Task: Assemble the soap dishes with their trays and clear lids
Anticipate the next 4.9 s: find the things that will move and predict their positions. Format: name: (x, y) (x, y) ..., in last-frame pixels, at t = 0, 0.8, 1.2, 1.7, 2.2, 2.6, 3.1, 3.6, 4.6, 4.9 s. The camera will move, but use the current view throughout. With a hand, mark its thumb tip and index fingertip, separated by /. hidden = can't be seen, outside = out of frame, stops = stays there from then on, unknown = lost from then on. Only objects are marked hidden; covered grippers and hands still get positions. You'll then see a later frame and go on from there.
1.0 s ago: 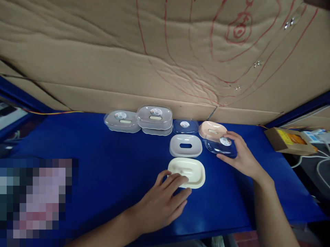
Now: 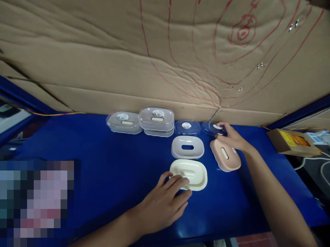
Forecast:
peach slotted soap tray: (225, 154) (201, 201) (225, 173) (220, 149) stops
cream soap dish base: hidden (202, 201) (198, 204) (219, 200) (223, 177) (224, 175) (220, 174) stops
cream soap dish base: (189, 174) (189, 174) (189, 174) (189, 174) (192, 175) (187, 174) (182, 177) stops
grey slotted soap tray: (157, 119) (157, 119) (157, 119) (157, 119) (157, 119) (157, 119) (157, 119) (160, 123) (151, 155) (153, 153)
clear lid with sticker: (157, 116) (157, 116) (157, 116) (157, 116) (157, 116) (157, 116) (157, 116) (161, 120) (149, 152) (151, 149)
left hand: (186, 201)/(189, 195) (193, 239)/(189, 172) (187, 233)/(191, 177) (215, 217)/(212, 180) (193, 191)/(193, 170) (183, 187)/(186, 172) (162, 133)/(156, 112) (164, 134)/(159, 118) (152, 166)/(144, 138) (153, 167)/(138, 133)
right hand: (215, 134)/(215, 124) (210, 232)/(200, 197) (224, 189)/(226, 167) (226, 182)/(221, 163) (225, 194)/(220, 178) (227, 192)/(221, 176) (204, 194)/(198, 181) (193, 197)/(185, 184) (151, 168)/(150, 141) (157, 161)/(156, 137)

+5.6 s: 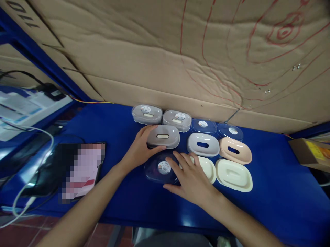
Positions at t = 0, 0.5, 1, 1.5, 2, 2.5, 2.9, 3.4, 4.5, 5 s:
grey slotted soap tray: (163, 137) (161, 135) (154, 132) (164, 144) (168, 156) (146, 158) (149, 182) (146, 186) (154, 189) (156, 166)
clear lid with sticker: (161, 169) (159, 170) (167, 146) (169, 137) (172, 129) stops
cream soap dish base: (163, 137) (161, 134) (155, 131) (164, 144) (169, 155) (147, 157) (151, 178) hidden (153, 183) (153, 166)
grey soap dish with clear lid: (177, 120) (177, 120) (177, 120) (174, 120) (181, 116) (184, 143) (168, 159) (172, 173) (180, 168) (184, 212)
left hand: (164, 146)/(158, 126) (163, 143)/(154, 125) (158, 140)/(146, 122) (166, 156)/(159, 132) (167, 172)/(168, 148) (144, 173)/(139, 150) (150, 195)/(145, 165) (155, 202)/(142, 156) (154, 207)/(161, 165) (158, 182)/(159, 158)
right hand: (163, 186)/(167, 159) (162, 187)/(166, 161) (169, 155)/(172, 138) (176, 130)/(176, 109) (180, 129)/(188, 103) (184, 160)/(193, 127) (170, 177)/(173, 141) (176, 195)/(177, 151) (183, 191)/(189, 148) (192, 234)/(184, 191)

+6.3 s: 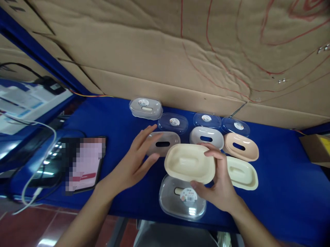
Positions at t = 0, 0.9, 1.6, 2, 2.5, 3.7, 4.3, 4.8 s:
grey slotted soap tray: (163, 144) (163, 144) (163, 144) (163, 144) (163, 144) (163, 144) (172, 141) (170, 142)
cream soap dish base: (190, 163) (149, 175) (160, 171) stops
grey soap dish with clear lid: (183, 198) (189, 200) (180, 180) (149, 114) (144, 103) stops
left hand: (158, 154)/(164, 135) (141, 189)/(150, 172) (166, 191)/(171, 159) (151, 131)/(128, 100) (146, 116)/(118, 90) (188, 215)/(198, 215) (162, 159)/(167, 141) (166, 154)/(173, 135)
right hand: (191, 180)/(205, 156) (195, 213)/(180, 193) (183, 205)/(185, 180) (189, 193)/(189, 172) (190, 191)/(188, 170) (206, 185)/(196, 178) (206, 188)/(199, 182) (184, 209)/(173, 195)

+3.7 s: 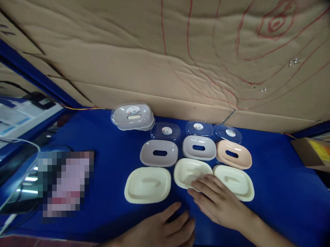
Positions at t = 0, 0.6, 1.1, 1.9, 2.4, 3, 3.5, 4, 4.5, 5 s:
grey slotted soap tray: (159, 153) (161, 153) (161, 153) (157, 189) (163, 187) (164, 184) (162, 176) (164, 180) (164, 183) (164, 183)
clear lid with sticker: (166, 132) (166, 132) (166, 132) (166, 132) (166, 132) (166, 132) (165, 132) (164, 177) (165, 180) (165, 180)
cream soap dish base: (148, 185) (148, 185) (148, 185) (148, 185) (162, 188) (161, 186) (159, 178) (161, 180) hidden hidden
left hand: (181, 237)/(192, 235) (154, 172)/(158, 152) (158, 166)/(165, 146) (153, 205)/(161, 173) (163, 203)/(167, 177) (165, 199)/(162, 172) (161, 189)/(150, 164) (163, 195)/(143, 165) (162, 197)/(153, 165) (159, 199)/(158, 171)
right hand: (199, 199)/(189, 192) (199, 203)/(192, 196) (176, 229)/(164, 214) (198, 206)/(190, 202) (191, 206)/(183, 201) (188, 198)/(179, 186) (166, 136)/(166, 126) (167, 195)/(167, 168) (166, 201)/(168, 174) (167, 200)/(166, 175)

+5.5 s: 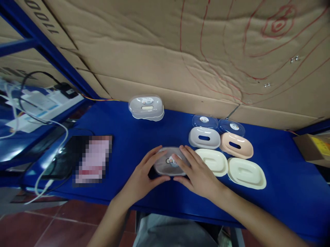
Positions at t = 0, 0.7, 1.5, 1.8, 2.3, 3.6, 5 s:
cream soap dish base: (211, 162) (211, 162) (210, 148) (203, 153) (200, 150) (197, 149) hidden
lavender slotted soap tray: (204, 138) (204, 138) (204, 138) (204, 138) (206, 143) (197, 161) (197, 162)
clear lid with sticker: (205, 121) (205, 121) (205, 121) (205, 121) (205, 121) (205, 121) (198, 160)
grey slotted soap tray: (171, 163) (173, 151) (177, 122) stops
clear lid with sticker: (171, 161) (174, 149) (178, 119) stops
left hand: (167, 175)/(166, 152) (166, 161)/(169, 141) (192, 158)/(194, 150) (192, 177)/(195, 165) (189, 170)/(193, 150) (191, 175)/(198, 147) (188, 174)/(193, 144)
right hand: (176, 176)/(173, 155) (192, 181)/(185, 165) (204, 167)/(200, 161) (213, 154)/(211, 143) (214, 158)/(210, 152) (203, 173)/(200, 164) (202, 174)/(197, 158)

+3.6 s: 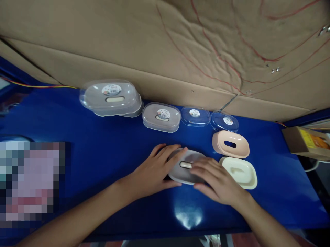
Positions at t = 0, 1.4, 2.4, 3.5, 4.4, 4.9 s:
peach slotted soap tray: (231, 145) (231, 145) (231, 145) (233, 145) (201, 175) (193, 169)
cream soap dish base: (239, 172) (239, 172) (239, 172) (194, 168) (175, 172) (193, 167)
lavender slotted soap tray: (187, 167) (187, 170) (196, 130) (198, 126) stops
clear lid with sticker: (195, 116) (187, 167) (196, 127) (198, 122) stops
left hand: (179, 183)/(188, 151) (176, 183)/(181, 148) (176, 175)/(184, 153) (180, 189)/(192, 164) (180, 185)/(187, 149) (185, 189)/(191, 152)
right hand: (193, 185)/(189, 173) (192, 186)/(186, 168) (201, 140)/(198, 125) (222, 158)/(216, 148) (209, 194)/(202, 164) (199, 184)/(192, 160)

